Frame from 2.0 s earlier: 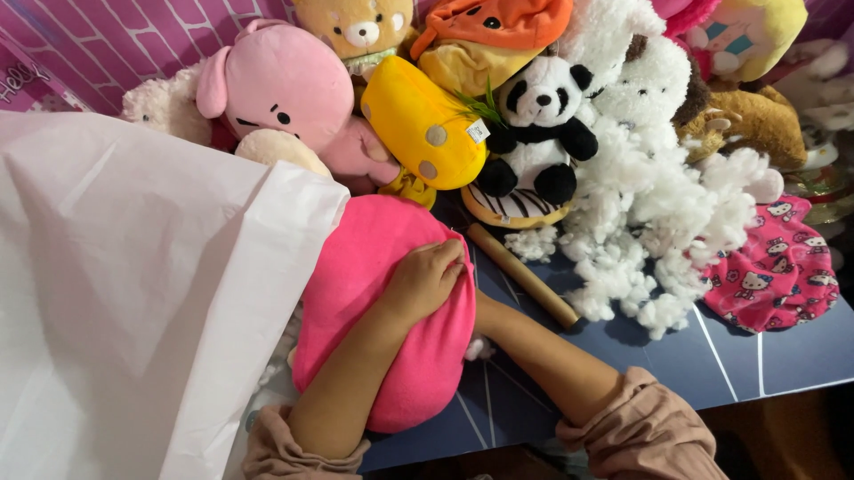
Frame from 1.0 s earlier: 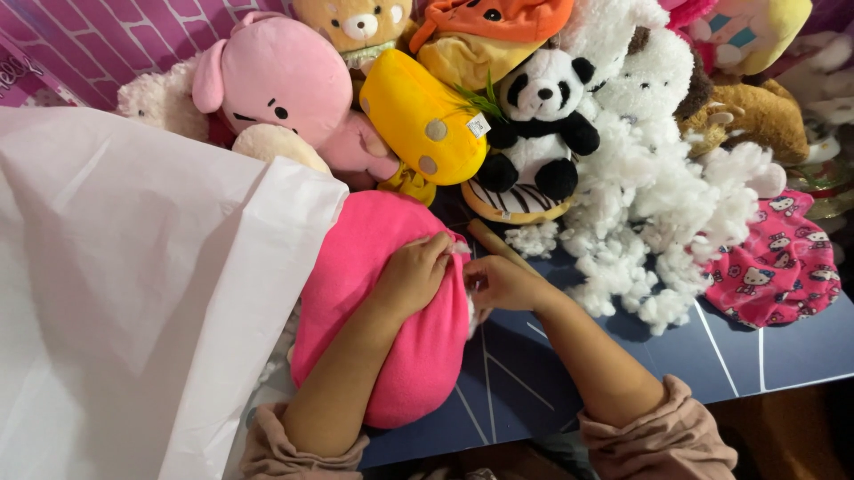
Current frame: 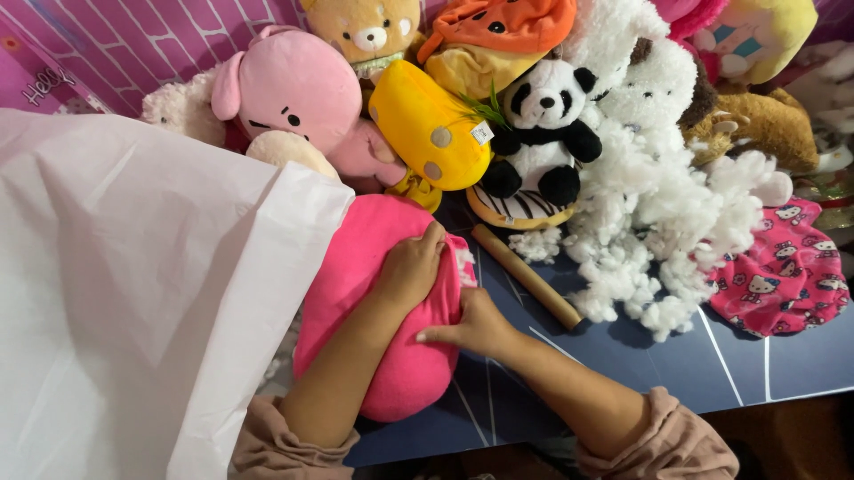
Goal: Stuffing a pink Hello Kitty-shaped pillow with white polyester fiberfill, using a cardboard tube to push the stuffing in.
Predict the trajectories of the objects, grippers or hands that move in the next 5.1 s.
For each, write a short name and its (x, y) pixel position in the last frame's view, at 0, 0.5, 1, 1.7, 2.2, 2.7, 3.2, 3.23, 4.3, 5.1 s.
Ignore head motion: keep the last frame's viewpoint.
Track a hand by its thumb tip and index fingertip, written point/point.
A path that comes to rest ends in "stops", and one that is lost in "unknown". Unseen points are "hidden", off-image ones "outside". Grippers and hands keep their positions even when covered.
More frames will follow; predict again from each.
left hand: (444, 245)/(441, 241) (443, 245)/(442, 241) (456, 252)/(454, 249) (452, 243)/(451, 238) (448, 243)/(449, 239) (446, 240)/(444, 237) (450, 240)/(447, 238) (450, 241)/(447, 239) (461, 245)/(462, 243) (463, 249)/(459, 249)
right hand: (423, 337)/(436, 318) (423, 324)/(429, 276) (432, 335)/(422, 332) (427, 318)/(435, 303) (417, 341)/(404, 322) (432, 342)/(430, 327) (464, 299)/(439, 291) (476, 283)/(456, 276) (441, 275)/(447, 251) (454, 280)/(446, 259)

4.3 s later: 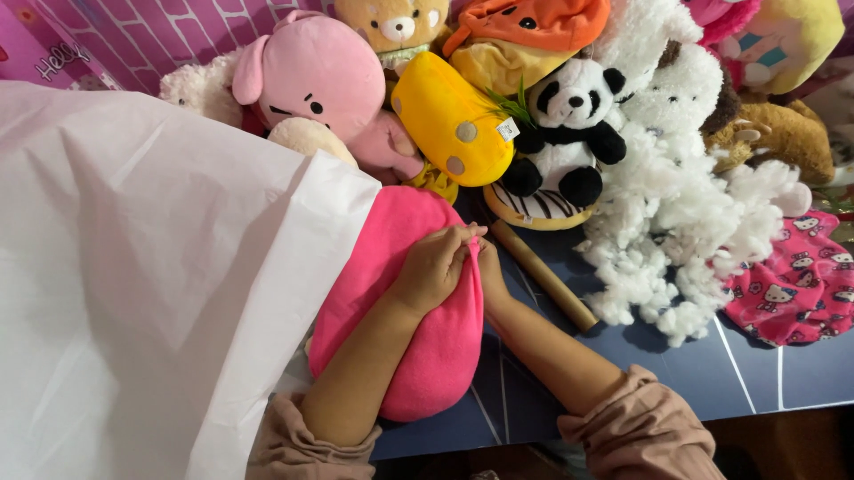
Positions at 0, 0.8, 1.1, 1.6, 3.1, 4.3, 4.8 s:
large handful of white fiberfill: hidden hidden hidden (661, 179) (681, 176) (463, 248) (461, 244)
left hand: (471, 245)/(472, 243) (472, 249)/(468, 248) (481, 258)/(479, 258) (469, 252)/(464, 251) (454, 266)/(462, 264) (440, 240)/(449, 229) (433, 248)/(443, 234)
right hand: (447, 274)/(454, 249) (460, 279)/(452, 258) (461, 276)/(449, 255) (528, 226)/(518, 212) (670, 181)/(707, 170) (472, 263)/(465, 238) (464, 291)/(452, 242)

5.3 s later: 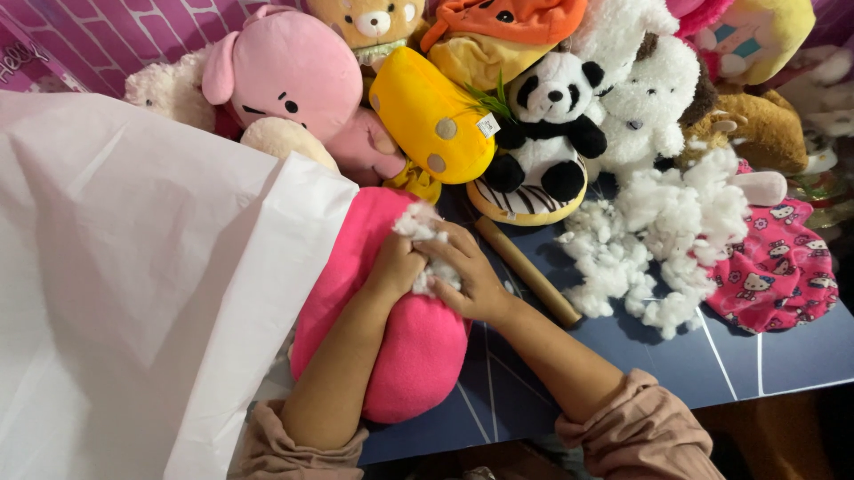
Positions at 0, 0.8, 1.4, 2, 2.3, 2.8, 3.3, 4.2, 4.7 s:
pink Hello Kitty pillow: (382, 304) (380, 307) (382, 307) (381, 305) (381, 305) (383, 304) (413, 281) (448, 276) (456, 274)
large handful of white fiberfill: (430, 249) (448, 254) (452, 262) (452, 271) (457, 270) (466, 268) (476, 223) hidden hidden
left hand: (422, 249)/(436, 225) (448, 263)/(445, 208) (431, 257)/(435, 209) (431, 260)/(439, 210) (441, 275)/(471, 232) (452, 284)/(465, 230) (479, 257)/(464, 214) (453, 258)/(454, 264) (439, 227)/(436, 233)
right hand: (424, 287)/(416, 244) (418, 307)/(406, 291) (461, 290)/(451, 243) (456, 271)/(448, 260) (434, 265)/(433, 258) (472, 291)/(486, 298) (487, 237)/(482, 233) (459, 190)/(455, 193) (463, 244)/(472, 238)

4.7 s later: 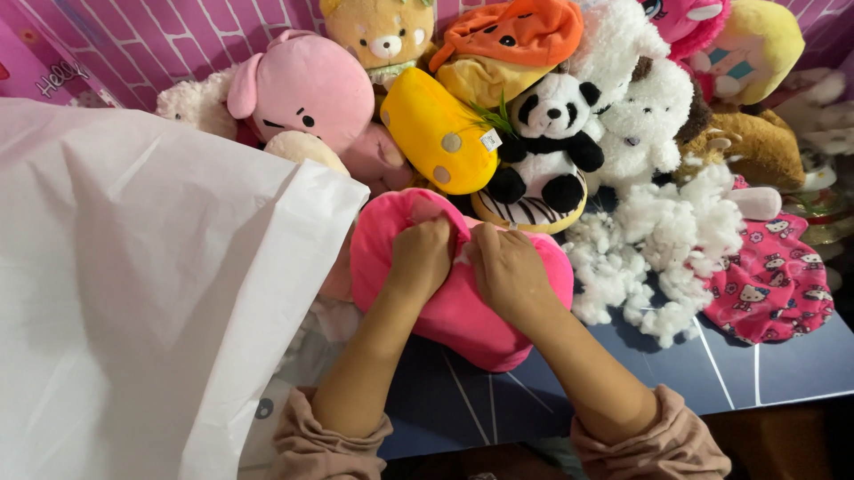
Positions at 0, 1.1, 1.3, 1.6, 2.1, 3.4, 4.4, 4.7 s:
pink Hello Kitty pillow: (462, 279) (432, 277) (433, 287) (432, 292) (431, 284) (433, 272) (432, 283) (433, 287)
brown cardboard tube: (525, 265) (525, 265) (525, 265) (525, 265) (525, 265) hidden (549, 302) (597, 369)
left hand: (447, 233)/(444, 239) (420, 270)/(416, 250) (427, 274)/(417, 243) (403, 263)/(402, 266) (411, 249)/(397, 260) (372, 277)/(391, 267) (454, 372)/(454, 343) (443, 342)/(444, 355)
right hand: (470, 248)/(478, 243) (436, 301)/(432, 203) (439, 308)/(436, 223) (431, 283)/(445, 251) (429, 258)/(440, 223) (496, 296)/(541, 175) (560, 315)/(563, 315) (623, 409)/(630, 383)

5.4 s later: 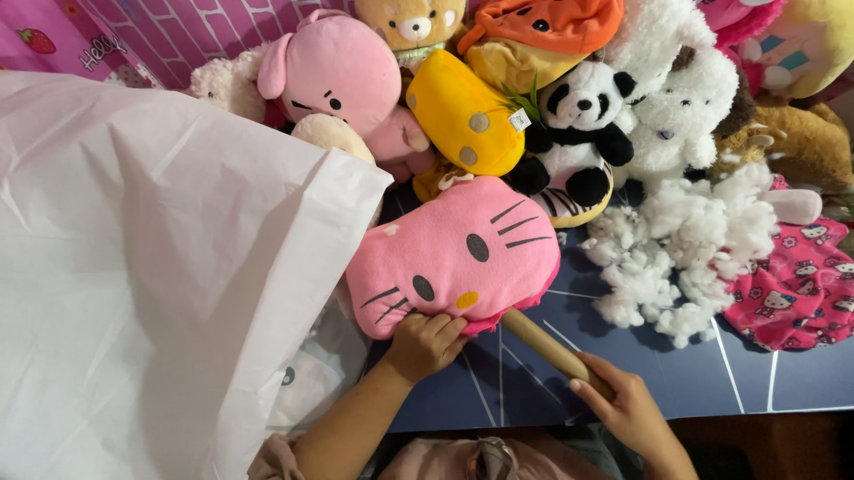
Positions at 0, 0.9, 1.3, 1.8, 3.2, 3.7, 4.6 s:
pink Hello Kitty pillow: (454, 260) (466, 277) (453, 284) (481, 294) (501, 294) (483, 285) (495, 299)
brown cardboard tube: (556, 353) (548, 343) (555, 350) (564, 359) hidden hidden (577, 342)
left hand: (472, 330)/(462, 324) (506, 370)/(517, 369) (506, 382)/(507, 384) (494, 381)/(496, 392) (518, 387)/(539, 363) (516, 368)/(530, 330) (532, 402)/(532, 399)
right hand: (574, 384)/(570, 358) (531, 353)/(543, 344) (520, 354)/(527, 348) (545, 374)/(551, 366) (539, 381)/(553, 384) (532, 362)/(539, 358) (572, 343)/(581, 352)

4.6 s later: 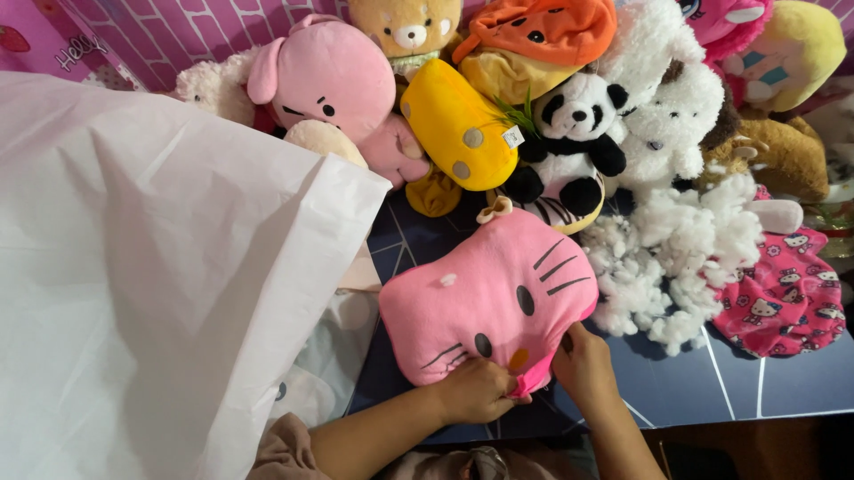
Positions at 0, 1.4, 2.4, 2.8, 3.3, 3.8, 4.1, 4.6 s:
pink Hello Kitty pillow: (487, 301) (476, 294) (476, 291) (473, 288) (480, 284) (470, 289) (465, 280) (472, 280)
brown cardboard tube: (567, 343) hidden hidden (545, 334) (568, 372) (543, 357) (528, 348) (550, 350)
left hand: (525, 403)/(524, 401) (517, 394)/(523, 393) (516, 371)/(481, 387) (506, 345)/(520, 319) (503, 348)/(518, 343) (509, 359)/(489, 375) (495, 334)/(510, 312) (500, 345)/(512, 309)
right hand: (562, 344)/(571, 353) (521, 371)/(539, 372) (547, 340)/(553, 342) (531, 334)/(547, 331) (574, 398)/(578, 371) (514, 359)/(538, 362) (519, 364)/(535, 358) (542, 365)/(552, 351)

